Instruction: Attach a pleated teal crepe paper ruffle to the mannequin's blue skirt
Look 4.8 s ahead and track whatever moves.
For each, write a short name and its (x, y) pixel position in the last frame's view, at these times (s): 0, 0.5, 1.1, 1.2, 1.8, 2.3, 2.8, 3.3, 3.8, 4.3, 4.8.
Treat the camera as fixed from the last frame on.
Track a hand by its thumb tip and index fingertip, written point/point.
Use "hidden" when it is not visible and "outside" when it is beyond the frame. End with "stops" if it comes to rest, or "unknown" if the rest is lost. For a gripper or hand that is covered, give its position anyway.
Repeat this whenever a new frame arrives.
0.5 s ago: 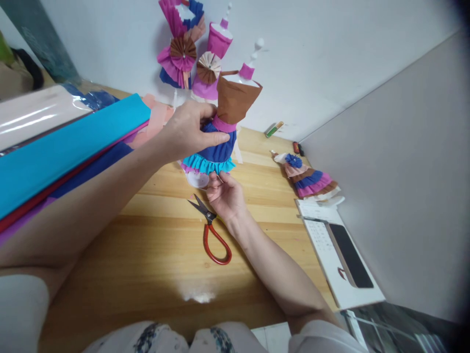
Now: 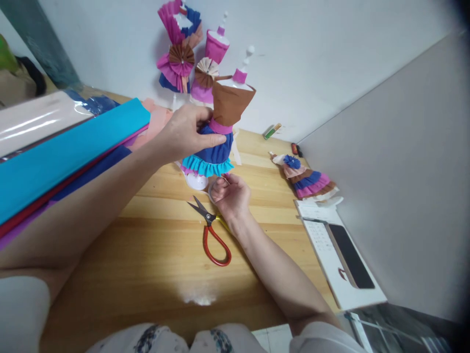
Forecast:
mannequin in brown and blue paper dress with teal ruffle: (215, 144) (214, 143) (216, 142) (216, 142) (216, 143) (216, 144) (216, 144) (216, 143) (216, 144) (218, 143) (212, 132)
left hand: (225, 141)/(223, 131) (221, 141)/(221, 132) (222, 142)/(223, 131) (222, 142)/(224, 132) (223, 143)/(225, 131) (224, 143)/(225, 131) (223, 144)/(226, 131) (222, 142)/(223, 131) (218, 158)/(230, 117) (200, 169)/(213, 145) (191, 155)/(199, 139)
right hand: (224, 170)/(226, 177) (223, 172)/(228, 171) (223, 170)/(225, 175) (223, 169)/(227, 175) (219, 168)/(226, 177) (215, 172)/(224, 175) (224, 161)/(230, 177) (220, 168)/(224, 179) (207, 168)/(217, 140) (218, 150)/(230, 115) (209, 113)/(215, 88)

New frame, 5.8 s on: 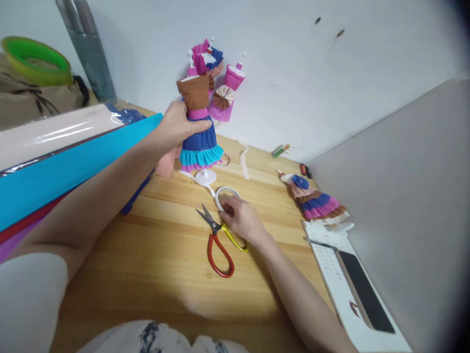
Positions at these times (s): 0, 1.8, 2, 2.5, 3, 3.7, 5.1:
mannequin in brown and blue paper dress with teal ruffle: hidden (193, 124) (183, 110) (191, 124) (193, 133) (197, 138) (204, 151)
scissors with red and yellow handles: (216, 228) (216, 228) (216, 228) (216, 228) (217, 243) (277, 199) (256, 184)
white tape roll: (228, 201) (190, 226) (224, 206) (248, 201) stops
right hand: (222, 213)/(223, 212) (202, 248)/(195, 254) (232, 225)/(223, 226) (242, 228)/(230, 218) (236, 257)/(215, 227) (253, 213)/(276, 188) (260, 180)/(252, 179)

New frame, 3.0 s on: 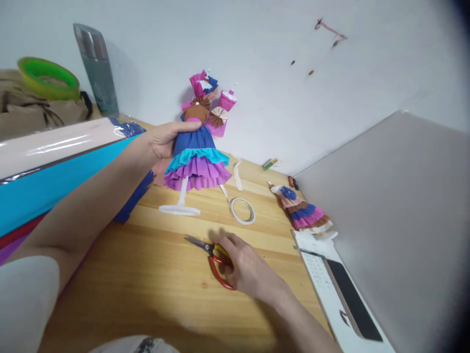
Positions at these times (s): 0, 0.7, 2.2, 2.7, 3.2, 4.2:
mannequin in brown and blue paper dress with teal ruffle: (193, 147) (196, 151) (203, 163) stops
scissors with red and yellow handles: (213, 252) (267, 207) (249, 194) stops
left hand: (205, 127)/(203, 132) (206, 133)/(210, 136) (215, 144)/(216, 150) (214, 146)/(216, 151) stops
right hand: (231, 266)/(211, 236) (247, 221)/(265, 198) (252, 190)/(245, 189) unknown

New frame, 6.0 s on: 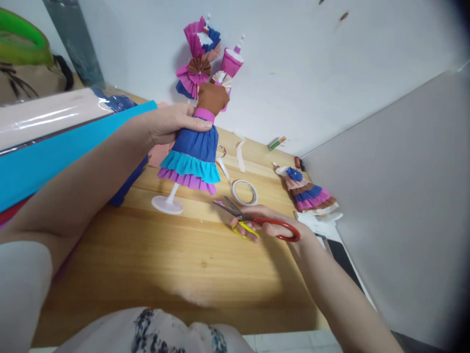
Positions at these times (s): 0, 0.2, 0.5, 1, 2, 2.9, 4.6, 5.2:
mannequin in brown and blue paper dress with teal ruffle: (196, 143) (196, 145) (198, 147) (198, 150) (199, 152) (198, 143) (210, 128) (215, 133)
scissors with red and yellow handles: (243, 218) (239, 218) (231, 212) (229, 211) (227, 212) (221, 220) (269, 178) (271, 161)
left hand: (215, 129)/(211, 131) (215, 125)/(213, 134) (217, 128)/(217, 140) (218, 130)/(219, 144) (218, 135)/(217, 144) (203, 126)/(212, 108) (199, 97)/(208, 101) (206, 101)/(216, 106)
right hand: (257, 227)/(231, 227) (267, 231)/(228, 230) (259, 225)/(223, 227) (249, 219)/(219, 224) (244, 227)/(214, 225) (231, 227)/(217, 212) (274, 209)/(251, 173) (248, 168)/(263, 149)

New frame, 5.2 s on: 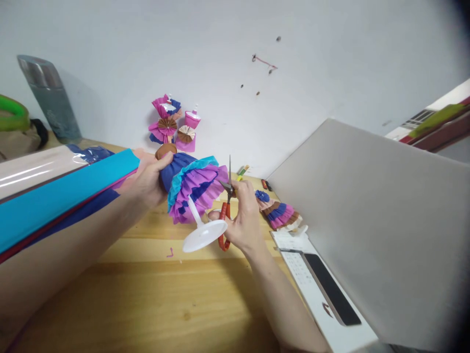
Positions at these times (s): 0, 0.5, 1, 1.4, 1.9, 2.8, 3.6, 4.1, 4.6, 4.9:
mannequin in brown and blue paper dress with teal ruffle: (185, 176) (185, 177) (185, 177) (185, 177) (186, 177) (185, 178) (175, 172) (179, 176) stops
scissors with red and yellow handles: (229, 197) (231, 197) (230, 196) (231, 197) (231, 197) (234, 199) (231, 224) (220, 229) (216, 220) (218, 218)
right hand: (213, 205)/(222, 187) (216, 205)/(223, 189) (216, 203)/(221, 189) (217, 204)/(222, 195) (216, 201)/(223, 192) (218, 200)/(223, 197) (219, 229)/(223, 220) (221, 224)/(212, 220) (216, 212)/(209, 208) (218, 211)/(209, 207)

